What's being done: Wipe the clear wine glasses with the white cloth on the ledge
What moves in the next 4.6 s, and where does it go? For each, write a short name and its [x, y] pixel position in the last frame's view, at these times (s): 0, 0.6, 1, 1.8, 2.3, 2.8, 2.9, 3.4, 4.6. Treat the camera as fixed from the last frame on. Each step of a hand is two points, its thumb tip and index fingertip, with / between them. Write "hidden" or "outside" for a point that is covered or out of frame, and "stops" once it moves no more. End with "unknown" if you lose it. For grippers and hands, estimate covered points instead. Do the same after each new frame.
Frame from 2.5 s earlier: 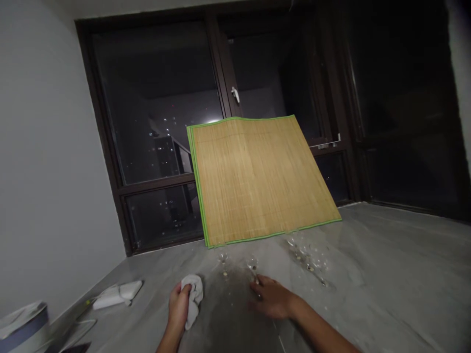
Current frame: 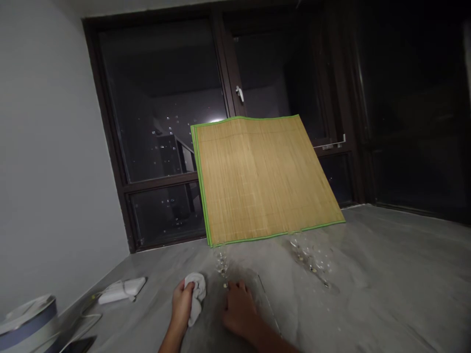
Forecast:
clear wine glass: [322, 272] [322, 272] [324, 264] [228, 274] [216, 278] [223, 289] stops
clear wine glass: [308, 258] [308, 258] [308, 258] [308, 258] [307, 249] [280, 256] [263, 258] [248, 257] [241, 257]
clear wine glass: [296, 247] [296, 247] [296, 247] [296, 247] [296, 247] [296, 247] [296, 247] [301, 248] [292, 257]
left hand: [194, 282]/[197, 280] [194, 280]/[197, 281] [198, 277]/[201, 281] [228, 293]/[220, 267] [221, 285]/[206, 262] [239, 287]/[223, 266] [269, 279]/[248, 251] [254, 254]/[241, 246] [268, 290]/[263, 285]
right hand: [228, 311]/[225, 300] [256, 293]/[250, 291] [316, 258]/[336, 242] [225, 286]/[233, 259] [303, 244]/[315, 228] [277, 253]/[284, 229] [261, 257]/[269, 230] [305, 251]/[316, 242] [294, 264]/[290, 257]

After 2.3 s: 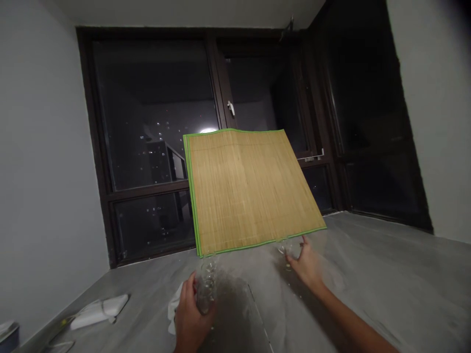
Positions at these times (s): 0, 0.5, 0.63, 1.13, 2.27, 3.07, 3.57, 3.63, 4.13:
clear wine glass: [206, 289] [214, 300] [214, 300] [214, 300] [214, 300] [208, 302] [209, 302] [210, 301] [210, 298]
clear wine glass: [293, 255] [268, 263] [253, 265] [239, 266] [231, 266] stops
clear wine glass: [282, 250] [282, 250] [282, 250] [287, 255] [280, 264] [236, 280] [232, 277] stops
left hand: [212, 296]/[196, 273] [229, 296]/[214, 276] [258, 286]/[238, 259] [244, 262]/[232, 255] [257, 298]/[252, 293] [211, 312]/[199, 288] [219, 322]/[218, 306] [218, 323]/[218, 305] [218, 326]/[219, 304]
right hand: [289, 250]/[300, 234] [266, 260]/[272, 237] [251, 265]/[258, 238] [292, 257]/[301, 248] [282, 270]/[278, 263] [243, 289]/[236, 283] [235, 285]/[235, 287] [234, 284]/[234, 287] [236, 292]/[231, 292]

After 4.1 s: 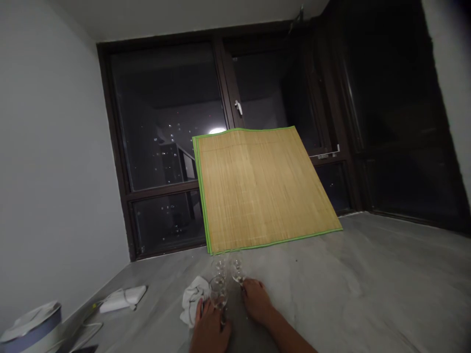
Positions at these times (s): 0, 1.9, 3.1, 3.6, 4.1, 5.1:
white cloth: [194, 298] [234, 310] [285, 277] [289, 280] [281, 276] [279, 263]
clear wine glass: [219, 294] [217, 300] [220, 298] hidden hidden [268, 275]
left hand: [227, 321]/[227, 300] [217, 306]/[206, 296] [233, 301]/[224, 297] unknown
right hand: [244, 290]/[239, 289] [235, 317]/[246, 283] [269, 286]/[270, 261] [274, 293]/[268, 268] [286, 276]/[285, 257] [284, 266]/[278, 246]

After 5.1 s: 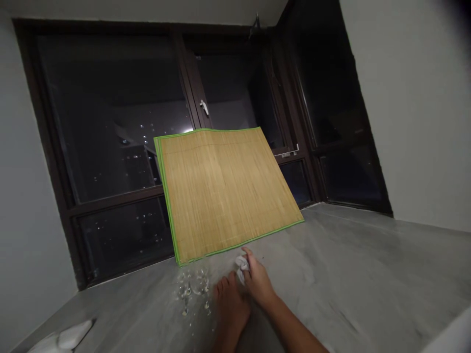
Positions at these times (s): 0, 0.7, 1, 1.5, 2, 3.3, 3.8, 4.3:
white cloth: [242, 267] [245, 266] [241, 275] [250, 270] [248, 281] [250, 285] [252, 300] [252, 300]
clear wine glass: [234, 280] [236, 277] [235, 279] [241, 274] [226, 269] hidden [246, 266] [266, 256]
left hand: [240, 291]/[235, 273] [241, 283]/[229, 270] [241, 286]/[234, 271] [245, 284]/[238, 269] [234, 269]/[228, 266] unknown
right hand: [247, 269]/[242, 249] [247, 266]/[243, 251] [244, 272]/[237, 257] [255, 258]/[250, 250] [246, 266]/[246, 257] [240, 273]/[245, 253] [243, 264]/[252, 245] [263, 254]/[273, 242]

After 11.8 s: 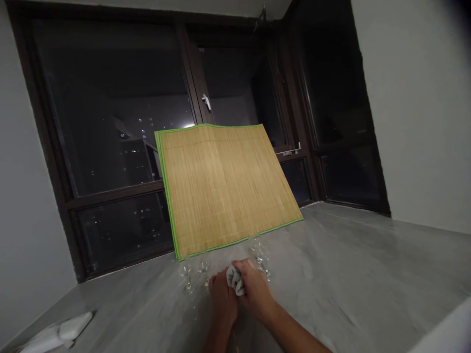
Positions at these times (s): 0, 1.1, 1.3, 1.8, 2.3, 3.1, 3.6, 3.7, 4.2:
white cloth: [235, 279] [245, 270] [240, 273] [235, 280] [237, 284] [243, 267] [238, 276] [233, 287] [233, 289]
clear wine glass: hidden [232, 277] [232, 277] [230, 281] [231, 284] [221, 269] [227, 269] stops
right hand: [238, 287]/[229, 265] [246, 269]/[246, 250] [245, 273]/[241, 255] [235, 282]/[231, 261] [233, 300]/[228, 268] [242, 265]/[243, 246] [238, 283]/[232, 262] [238, 295]/[227, 271] [241, 292]/[229, 271]

